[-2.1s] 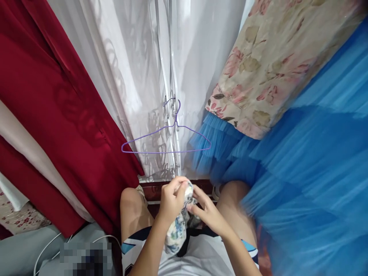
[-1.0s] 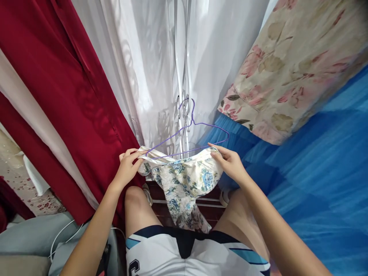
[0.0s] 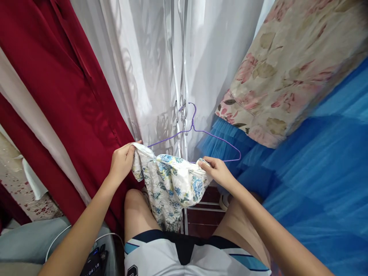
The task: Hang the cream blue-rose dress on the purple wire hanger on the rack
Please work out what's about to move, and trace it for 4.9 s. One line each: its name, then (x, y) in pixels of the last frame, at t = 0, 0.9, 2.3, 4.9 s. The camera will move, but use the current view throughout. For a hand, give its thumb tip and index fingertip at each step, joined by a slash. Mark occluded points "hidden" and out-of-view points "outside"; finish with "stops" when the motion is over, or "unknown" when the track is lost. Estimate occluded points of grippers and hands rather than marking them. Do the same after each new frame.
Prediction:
cream blue-rose dress: (171, 184) (188, 184) (188, 181) hidden
purple wire hanger: (191, 143) (195, 141) (191, 135) (176, 132)
left hand: (135, 146)/(143, 143) (157, 142)/(159, 144) (141, 141)/(141, 145) unknown
right hand: (199, 163)/(205, 170) (238, 165)/(261, 148) (261, 145)/(247, 142) (205, 225)/(192, 221)

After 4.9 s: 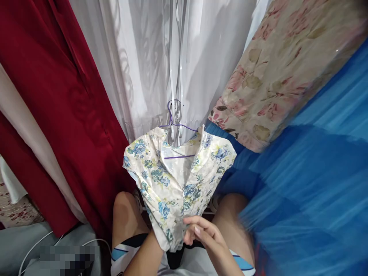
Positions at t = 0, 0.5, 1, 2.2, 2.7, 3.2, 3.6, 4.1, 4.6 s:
cream blue-rose dress: hidden (165, 180) (167, 177) (172, 180) (164, 175) (178, 187) (178, 216) (213, 200) (182, 186)
purple wire hanger: (175, 136) (175, 136) (175, 136) (175, 136) (175, 136) (175, 136) (175, 136) (175, 136) (162, 138)
right hand: (195, 227)/(183, 224) (173, 188)/(175, 194) (173, 195)/(176, 202) (179, 139)/(181, 143) (173, 156)/(176, 160) (181, 183)/(183, 190) (179, 199)/(175, 203) (231, 152)/(235, 160) (196, 143)/(193, 141)

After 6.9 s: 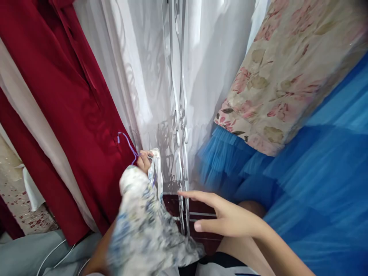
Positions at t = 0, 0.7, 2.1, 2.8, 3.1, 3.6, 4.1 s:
cream blue-rose dress: (147, 226) (188, 186) (186, 192) (191, 182) (189, 182) (191, 187) (194, 179)
purple wire hanger: (137, 163) (202, 139) (188, 137) stops
left hand: (145, 152)/(153, 158) (162, 173)/(168, 167) (170, 211)/(157, 202) (196, 211)/(199, 212) (198, 223)/(203, 216) (191, 145)/(193, 149) (141, 156)/(143, 160)
right hand: (198, 222)/(184, 190) (234, 167)/(246, 146) (195, 196)/(198, 208) (195, 166)/(196, 174) (195, 146)/(196, 152) (192, 152)/(194, 160) (195, 179)/(198, 187)

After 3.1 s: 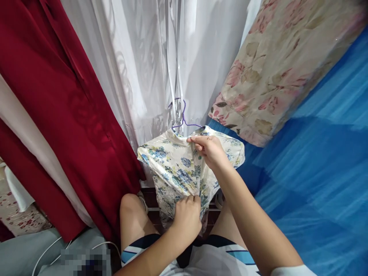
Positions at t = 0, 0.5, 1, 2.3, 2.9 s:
cream blue-rose dress: (185, 175) (188, 179) (190, 172) (199, 199) (172, 180)
purple wire hanger: (185, 129) (185, 129) (185, 129) (185, 129) (185, 137)
left hand: (194, 212)/(198, 206) (188, 138)/(189, 142) (136, 152)/(139, 155) (164, 196)/(155, 197) (154, 140)/(157, 137)
right hand: (191, 139)/(192, 145) (189, 146)/(190, 153) (191, 171)/(194, 179) (215, 167)/(217, 168) (194, 159)/(190, 157)

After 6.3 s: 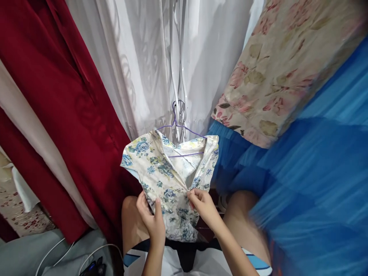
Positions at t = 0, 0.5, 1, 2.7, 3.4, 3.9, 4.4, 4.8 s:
cream blue-rose dress: (171, 186) (184, 174) (186, 178) (191, 209) (194, 185) (182, 171) (182, 180) (186, 172)
purple wire hanger: (177, 136) (177, 136) (177, 136) (177, 136) (177, 136) (175, 132) (176, 134) (171, 120)
left hand: (163, 200)/(150, 191) (187, 197)/(189, 201) (179, 171)/(178, 161) (192, 181)/(185, 166) (159, 172)/(154, 178) (140, 136)/(143, 135) (149, 134)/(150, 136) (148, 127)/(153, 123)
right hand: (186, 192)/(191, 203) (182, 153)/(184, 163) (182, 140)/(181, 145) unknown

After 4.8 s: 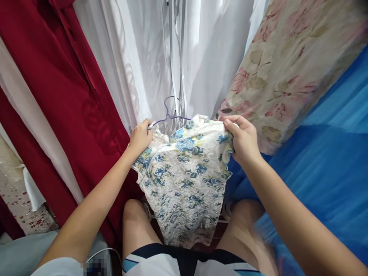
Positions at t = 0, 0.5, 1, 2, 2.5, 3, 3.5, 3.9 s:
cream blue-rose dress: (184, 178) (137, 235) (178, 180) (181, 186) (184, 189) (195, 184) (192, 183) (192, 186)
purple wire hanger: (170, 126) (134, 190) (198, 136) (188, 142) stops
left hand: (149, 132)/(153, 128) (166, 162)/(162, 163) (145, 158)/(162, 160) unknown
right hand: (225, 120)/(223, 120) (181, 201)/(179, 164) (226, 167)/(233, 142) (182, 193)/(186, 202) (184, 207)/(190, 218) (196, 178)/(197, 187) (195, 147)/(194, 151) (192, 152)/(196, 159)

